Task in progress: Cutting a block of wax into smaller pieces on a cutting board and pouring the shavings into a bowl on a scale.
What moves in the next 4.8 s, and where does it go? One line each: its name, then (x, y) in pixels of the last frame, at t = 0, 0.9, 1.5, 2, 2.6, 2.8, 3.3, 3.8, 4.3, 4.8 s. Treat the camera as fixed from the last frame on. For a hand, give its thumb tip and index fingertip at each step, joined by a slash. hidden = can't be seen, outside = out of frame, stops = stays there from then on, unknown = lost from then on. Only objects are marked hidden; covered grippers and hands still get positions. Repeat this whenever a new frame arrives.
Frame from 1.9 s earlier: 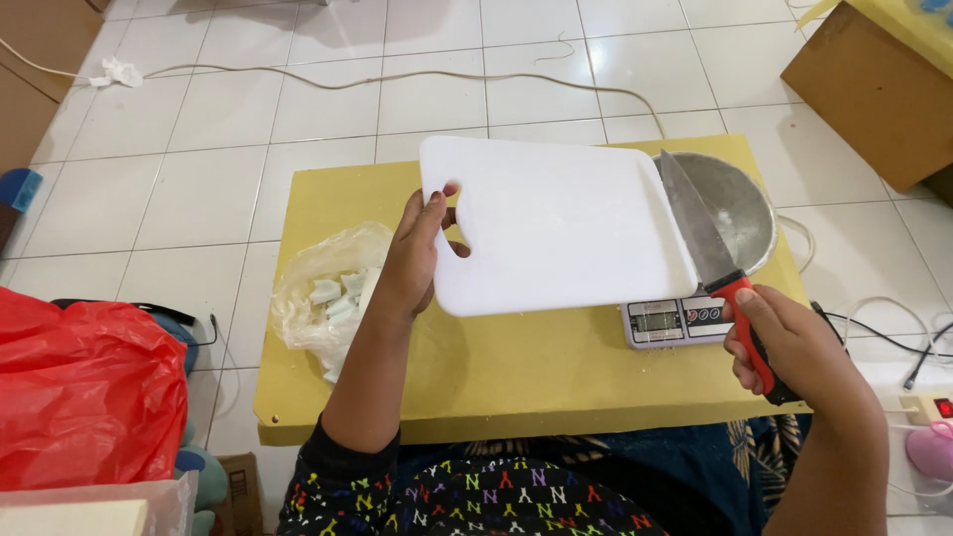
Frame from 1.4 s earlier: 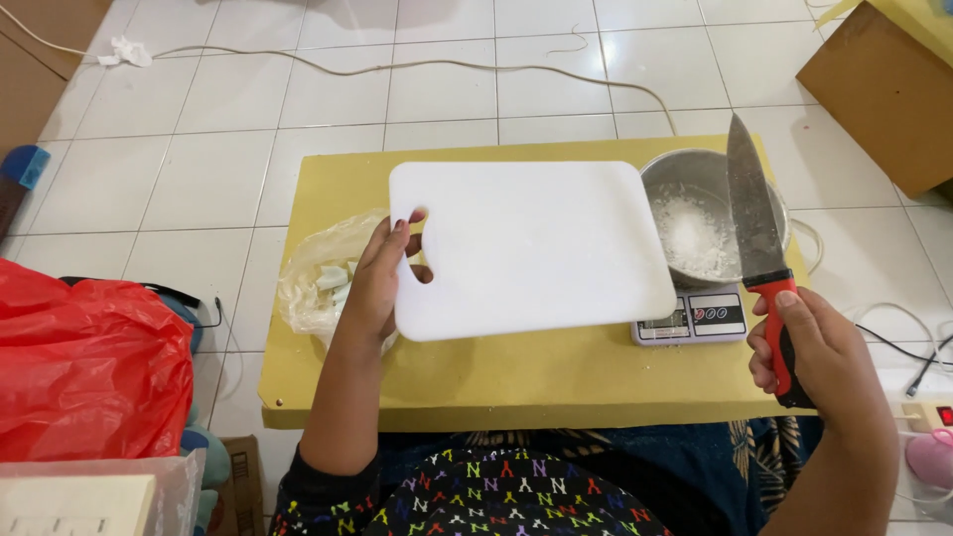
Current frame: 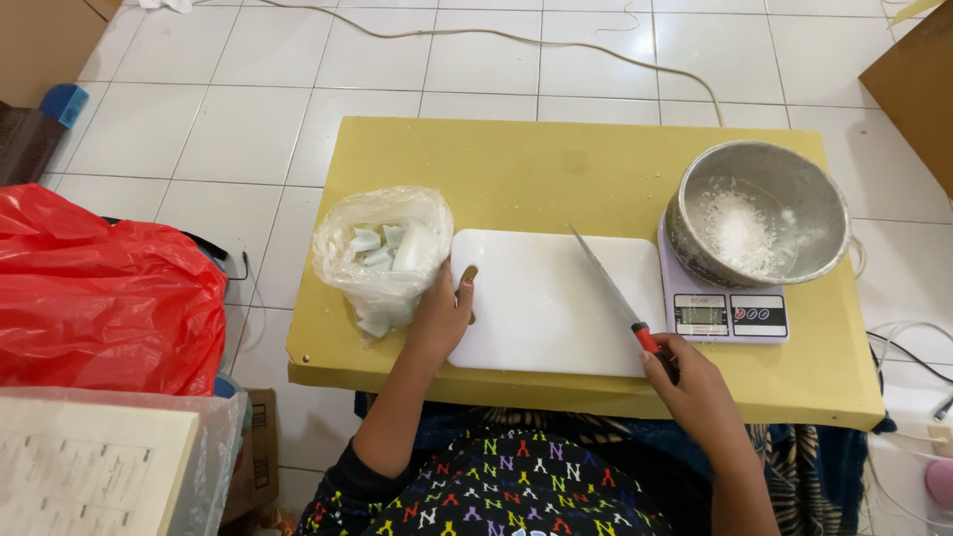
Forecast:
knife with red and black handle: (628, 310) (595, 296) (514, 290) (514, 290) (514, 290) (514, 290) (514, 290) (514, 290) (514, 290) (572, 295)
clear plastic bag of wax chunks: (383, 256) (383, 256) (412, 250) (416, 257) (422, 243) (422, 246) (430, 253) (438, 254) (422, 259) (422, 259)
small pale wax piece: hidden hidden hidden hidden hidden hidden (510, 258) (541, 288) (549, 296) (549, 296)
small pale wax piece: hidden hidden hidden hidden hidden hidden (407, 275) (415, 283) (410, 246) (496, 293)
left hand: (466, 280)/(447, 258) (363, 244)/(370, 221) (367, 259)/(371, 211) (391, 280)/(374, 219) (398, 270)/(385, 208) (398, 281)/(382, 216) (414, 286)/(408, 268) (416, 290)/(413, 275) (411, 252)/(402, 246) (475, 306)/(498, 295)
right hand: (646, 357)/(646, 348) (612, 342)/(633, 327) (496, 258)/(513, 227) (482, 286)/(468, 240) (426, 268)/(412, 245) (437, 271)/(425, 252) (510, 276)/(511, 255) (540, 301)/(545, 275) (569, 303)/(563, 272) (615, 346)/(634, 323)

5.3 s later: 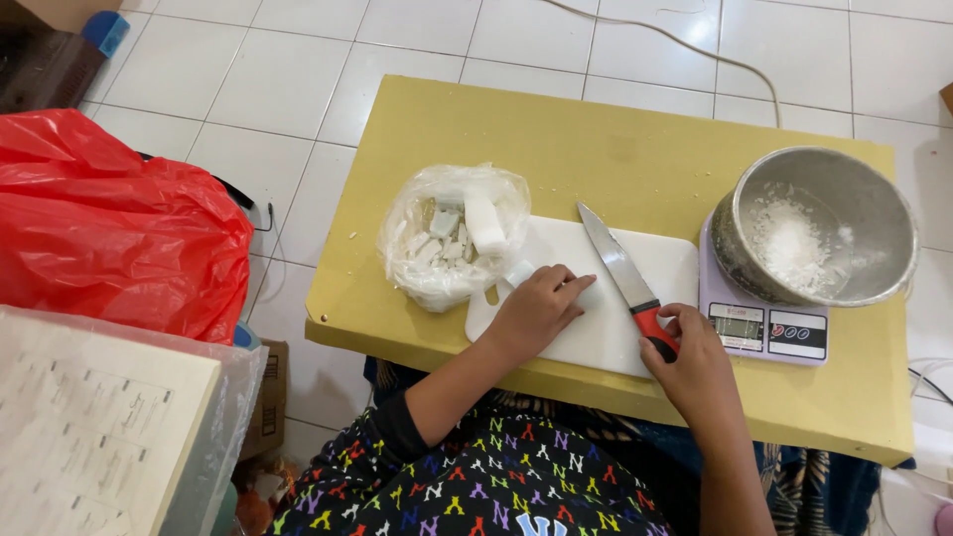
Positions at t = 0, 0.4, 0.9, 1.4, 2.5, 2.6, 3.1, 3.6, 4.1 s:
knife with red and black handle: (640, 298) (664, 295) (704, 283) (640, 295) (618, 296) (620, 297) (629, 296) (620, 300) (615, 307)
small pale wax piece: (587, 296) (587, 302) (586, 299) (585, 295) (570, 301) (571, 301) (583, 317) stops
small pale wax piece: (518, 274) (525, 268) (656, 280) stops
left hand: (576, 307)/(586, 282) (523, 291)/(545, 266) (655, 295)/(661, 267) (593, 308)/(587, 280) (585, 312)/(573, 288) (589, 314)/(572, 282) (529, 265)/(528, 266) (558, 276)/(581, 254) (609, 258)/(594, 223)
right hand: (645, 343)/(665, 315) (654, 339)/(662, 306) (682, 333)/(694, 298) (644, 340)/(651, 310) (636, 321)/(655, 317) (634, 315)/(655, 325) (641, 300)/(648, 330) (633, 304)/(655, 338) (622, 303)/(655, 341)

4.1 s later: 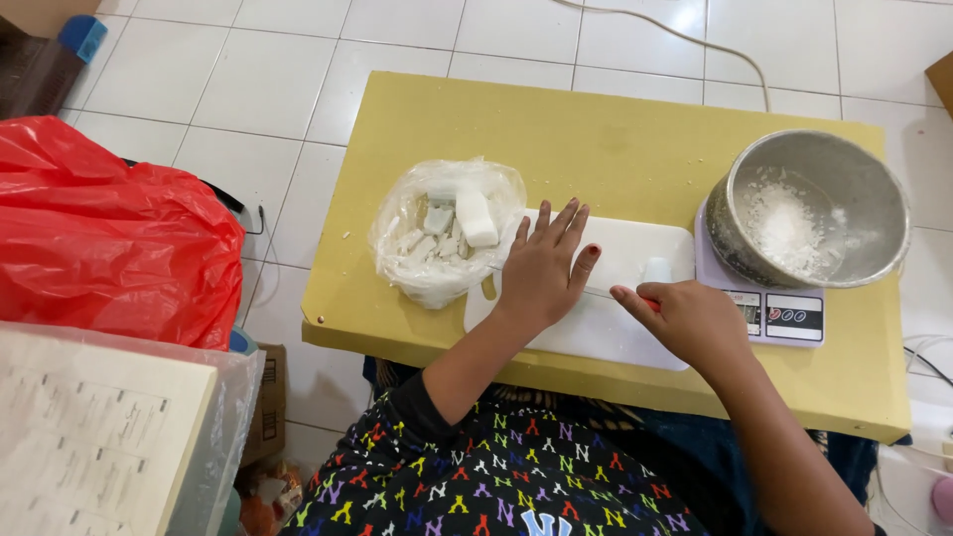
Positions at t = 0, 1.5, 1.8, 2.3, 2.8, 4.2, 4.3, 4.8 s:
knife with red and black handle: (608, 295) (604, 296) (605, 303) (605, 318) (606, 313) (603, 335) (602, 338) (600, 348)
left hand: (602, 247)/(585, 214) (591, 245)/(572, 212) (602, 255)/(583, 209) (598, 274)/(577, 231) (594, 267)/(571, 232) (590, 299)/(585, 240) (589, 308)/(583, 248) (590, 310)/(583, 251)
right hand: (617, 293)/(650, 329) (610, 280)/(628, 308) (615, 289)/(633, 324) (611, 305)/(632, 333) (611, 296)/(631, 326) (611, 322)/(627, 351) (610, 325)/(627, 352) (609, 336)/(624, 362)

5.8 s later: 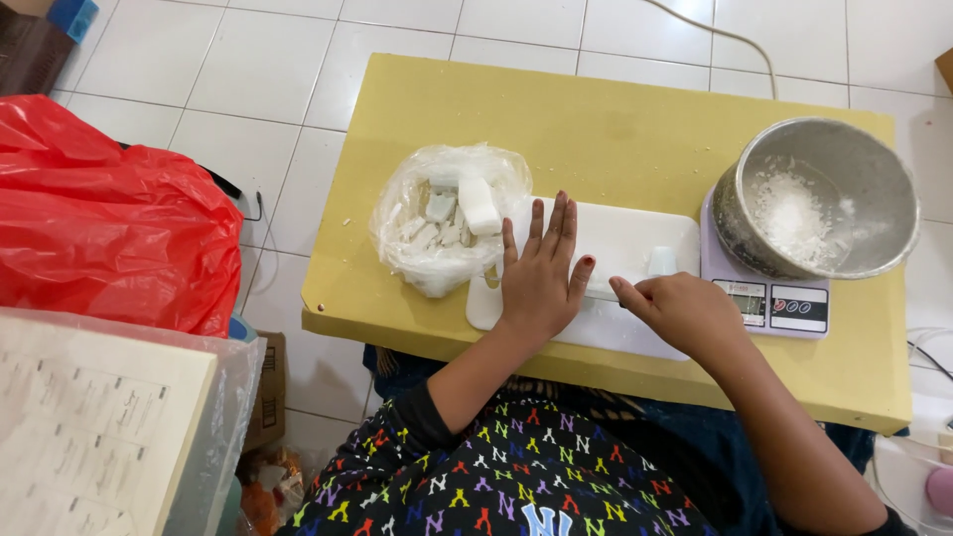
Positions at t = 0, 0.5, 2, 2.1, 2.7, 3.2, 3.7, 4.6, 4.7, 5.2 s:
left hand: (594, 258)/(574, 205) (594, 254)/(569, 206) (593, 259)/(575, 205) (597, 276)/(581, 216) (598, 257)/(578, 200) (596, 258)/(575, 205) (591, 253)/(570, 209) (578, 249)/(565, 211) stops
right hand: (613, 284)/(638, 316) (612, 277)/(634, 312) (607, 302)/(643, 335) (609, 317)/(639, 347) (607, 302)/(636, 334) (611, 289)/(640, 323) (610, 283)/(639, 311) (605, 274)/(630, 304) stops

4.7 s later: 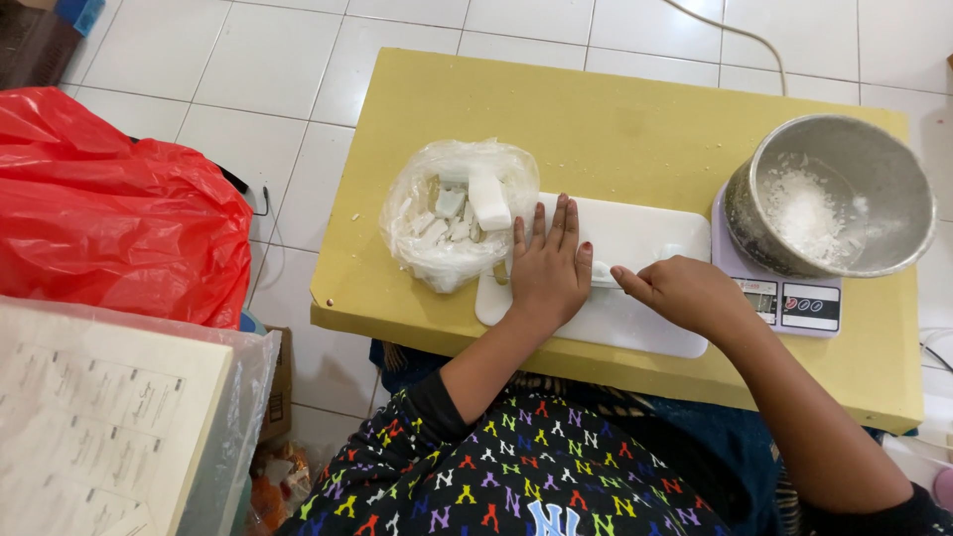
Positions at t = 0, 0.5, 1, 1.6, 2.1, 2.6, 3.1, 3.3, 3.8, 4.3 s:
left hand: (587, 245)/(573, 207) (588, 244)/(573, 204) (602, 256)/(588, 206) (609, 250)/(597, 198) (602, 253)/(585, 207) (592, 250)/(578, 209) (592, 247)/(575, 206) (594, 248)/(580, 203) (610, 243)/(594, 192) (605, 242)/(584, 195)
right hand: (614, 271)/(638, 301) (615, 269)/(634, 299) (628, 282)/(652, 317) (627, 288)/(646, 329) (618, 286)/(648, 321) (615, 279)/(647, 313) (615, 273)/(639, 308) (615, 275)/(643, 315) (641, 311)/(653, 311) (624, 307)/(641, 309)

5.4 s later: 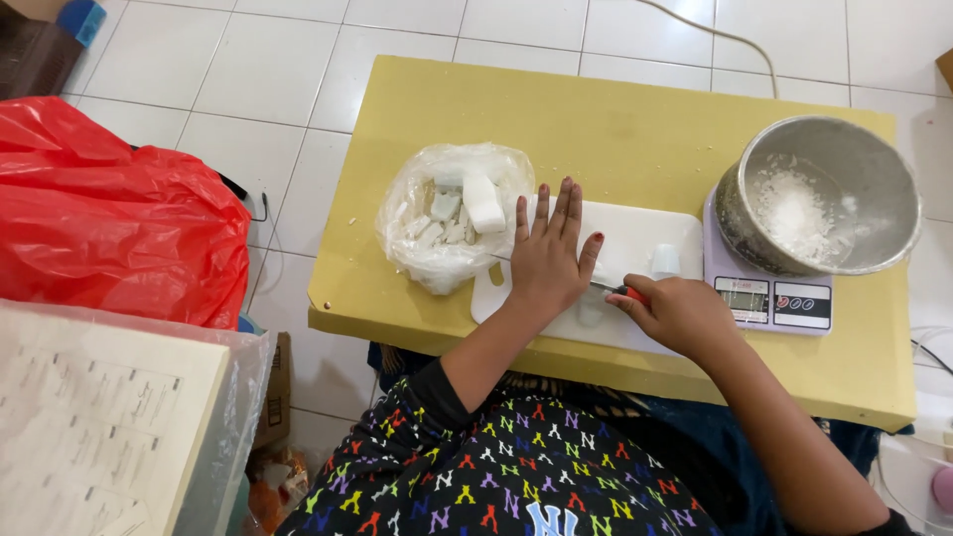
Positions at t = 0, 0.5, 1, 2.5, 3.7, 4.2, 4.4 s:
knife with red and black handle: (610, 287) (607, 282) (603, 293) (609, 301) (606, 309) (603, 305) (602, 300)
left hand: (601, 237)/(578, 190) (592, 229)/(568, 188) (590, 236)/(571, 193) (601, 251)/(586, 197) (597, 261)/(581, 207) (593, 258)/(577, 207) (588, 250)/(572, 203)
right hand: (615, 301)/(632, 298) (607, 292)/(623, 284) (608, 304)/(629, 303) (618, 314)/(638, 319) (613, 324)/(631, 322) (607, 317)/(628, 315) (607, 312)/(629, 315)

